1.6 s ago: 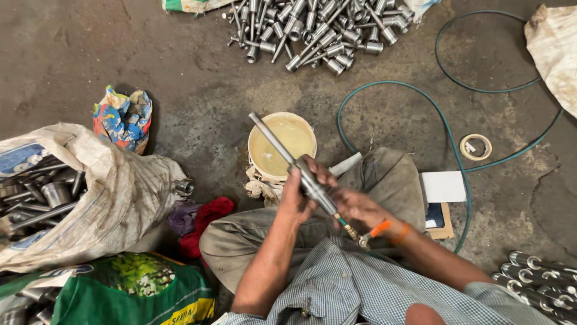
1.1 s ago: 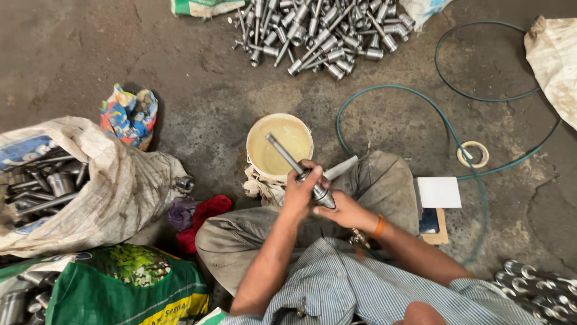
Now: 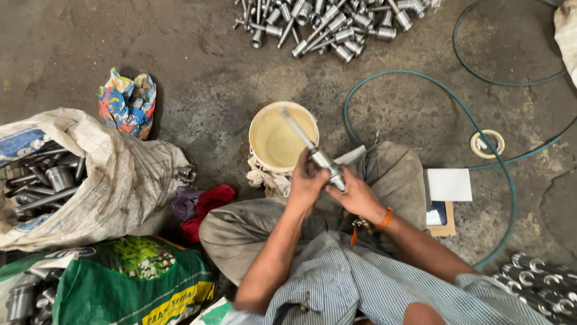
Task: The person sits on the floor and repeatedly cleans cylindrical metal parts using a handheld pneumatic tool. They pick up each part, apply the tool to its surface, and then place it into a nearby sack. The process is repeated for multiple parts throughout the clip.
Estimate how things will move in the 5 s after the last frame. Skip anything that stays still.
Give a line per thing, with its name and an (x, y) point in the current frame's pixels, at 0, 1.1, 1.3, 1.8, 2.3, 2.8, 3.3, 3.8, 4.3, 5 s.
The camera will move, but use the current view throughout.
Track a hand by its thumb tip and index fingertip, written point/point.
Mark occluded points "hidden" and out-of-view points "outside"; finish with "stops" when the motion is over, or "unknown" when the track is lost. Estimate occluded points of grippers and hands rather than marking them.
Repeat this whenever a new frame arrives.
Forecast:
pneumatic tool with teal hose: (338, 181) (385, 145) (389, 147) (397, 133) (402, 140) (399, 150) (383, 148) (365, 161) (316, 218) (318, 209)
steel cylindrical part with shaft: hidden hidden hidden hidden hidden hidden hidden outside (255, 217) (282, 185)
left hand: (327, 168)/(309, 143) outside outside (213, 264)/(209, 262) outside outside outside outside (204, 204)/(240, 199) (240, 192)/(252, 154)
right hand: (328, 189)/(335, 170) (378, 158)/(373, 157) (382, 158)/(377, 156) (392, 143)/(388, 147) (398, 138)/(400, 148) (388, 152)/(404, 165) (373, 159)/(381, 163) (356, 178)/(362, 177) (316, 235)/(314, 208) (312, 225)/(310, 207)

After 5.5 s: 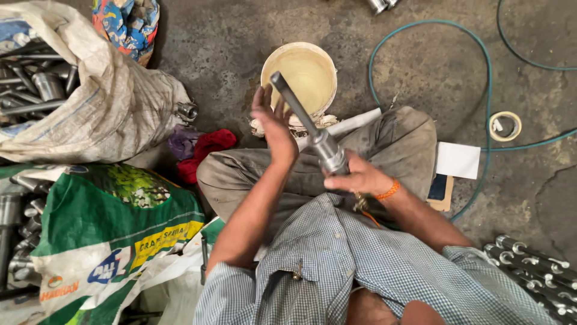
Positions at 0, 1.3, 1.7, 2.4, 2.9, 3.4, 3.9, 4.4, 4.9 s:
pneumatic tool with teal hose: (336, 165) (360, 151) (353, 158) (335, 143) (340, 130) (351, 112) (342, 101) (336, 98) (333, 97)
steel cylindrical part with shaft: (311, 129) (344, 113) (332, 119) (312, 111) (311, 103) (315, 96) (308, 91) (305, 89) (303, 88)
left hand: (261, 114)/(263, 86) (352, 138)/(375, 145) (344, 134)/(353, 150) (330, 124)/(352, 135) (324, 115)/(352, 119) (335, 117)/(354, 116) (338, 119)/(356, 122) (336, 119)/(355, 125) (333, 117)/(353, 121)
right hand: (324, 181)/(326, 171) (360, 164)/(358, 170) (362, 177)/(366, 159) (339, 177)/(339, 143) (360, 152)/(352, 128) (379, 110)/(356, 107) (371, 92)/(347, 96) (359, 88)/(342, 94) (356, 88)/(340, 94)

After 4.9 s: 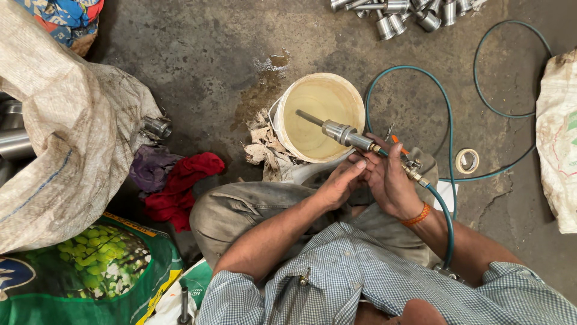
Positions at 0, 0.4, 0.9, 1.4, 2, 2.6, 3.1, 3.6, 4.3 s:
pneumatic tool with teal hose: (361, 142) (362, 141) (353, 174) (401, 212) (347, 169) (357, 161) (365, 169) (371, 174) (390, 156)
steel cylindrical part with shaft: (325, 125) (326, 124) (329, 131) (382, 154) (330, 143) (346, 128) (359, 130) (370, 135) (363, 9)
left hand: (359, 163)/(374, 165) (354, 157)/(372, 162) (330, 135)/(350, 147) (408, 194)/(414, 185) (368, 147)/(356, 142) (379, 158)/(361, 129) (360, 168)/(338, 128) (374, 175)/(350, 130) (375, 23)/(359, 1)
right hand: (401, 145)/(366, 138) (405, 150)/(370, 138) (364, 213)/(379, 194) (408, 227)/(373, 208) (344, 179)/(351, 157) (348, 170)/(353, 156) (356, 178)/(361, 159) (358, 183)/(364, 172) (381, 168)/(380, 169)

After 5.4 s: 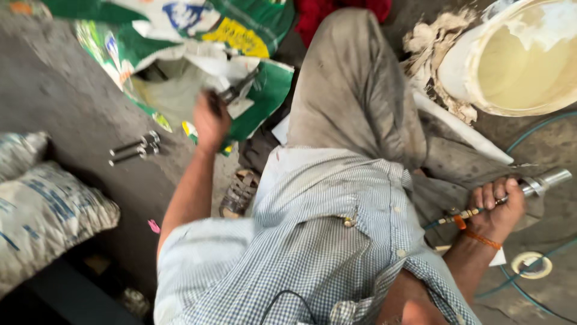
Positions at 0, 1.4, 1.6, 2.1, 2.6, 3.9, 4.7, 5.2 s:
pneumatic tool with teal hose: (534, 186) (425, 161) (436, 172) (442, 168) (439, 188) (446, 173) (459, 148) (473, 149)
steel cylindrical part with shaft: (234, 91) (434, 112) (469, 126) (472, 126) (465, 142) (492, 122) (490, 99) (503, 92)
left hand: (221, 97)/(215, 90) (450, 76)/(470, 118) (478, 89)/(533, 70) (483, 95)/(521, 65) (501, 114)/(515, 70) (476, 159)/(468, 182) (478, 138)/(475, 160) (487, 125)/(493, 154)
right hand: (514, 182)/(507, 194) (406, 163)/(426, 149) (412, 174)/(415, 168) (418, 171)/(428, 168) (418, 195)/(429, 182) (445, 187)/(434, 178) (416, 180)/(457, 153) (437, 178)/(475, 153)

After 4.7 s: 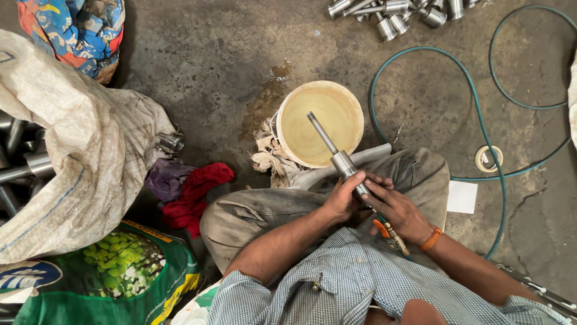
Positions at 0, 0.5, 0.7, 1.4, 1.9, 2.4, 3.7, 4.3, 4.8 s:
pneumatic tool with teal hose: (361, 187) (367, 184) (373, 178) (381, 154) (370, 143) (358, 136) (359, 188) (415, 259) (361, 184)
steel cylindrical part with shaft: (335, 153) (335, 148) (337, 144) (337, 134) (329, 127) (322, 124) (334, 146) (388, 201) (343, 158)
left hand: (360, 173)/(376, 181) (353, 165)/(379, 170) (355, 166)/(379, 165) (360, 168)/(376, 152) (354, 163)/(366, 146) (350, 159)/(360, 137) (331, 143)/(348, 153) (425, 258)/(438, 226) (378, 155)/(369, 152)
right hand: (371, 230)/(364, 195) (376, 224)/(370, 185) (393, 209)/(379, 173) (429, 162)/(381, 157) (419, 144)/(371, 149) (404, 134)/(366, 136) (382, 221)/(397, 203) (411, 246)/(377, 254) (349, 201)/(351, 189)

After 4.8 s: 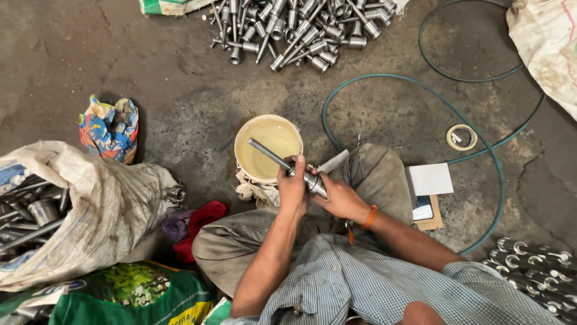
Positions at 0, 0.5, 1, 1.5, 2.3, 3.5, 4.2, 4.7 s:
pneumatic tool with teal hose: (319, 188) (320, 191) (324, 200) (334, 199) (343, 174) (398, 165) (374, 170) (381, 172)
steel cylindrical part with shaft: (288, 168) (289, 171) (289, 176) (302, 172) (303, 37) hidden hidden hidden
left hand: (304, 156)/(302, 157) (307, 164)/(293, 157) (303, 175)/(292, 151) (288, 143)/(284, 141) (316, 16)/(301, 18) (368, 213)/(363, 206) (346, 208)/(343, 207) (355, 207)/(355, 202)
right hand: (311, 205)/(314, 195) (311, 203)/(317, 179) (315, 215)/(313, 192) (327, 216)/(320, 195) (337, 189)/(337, 178) (384, 167)/(390, 161) (365, 174)/(374, 161) (370, 176)/(380, 161)

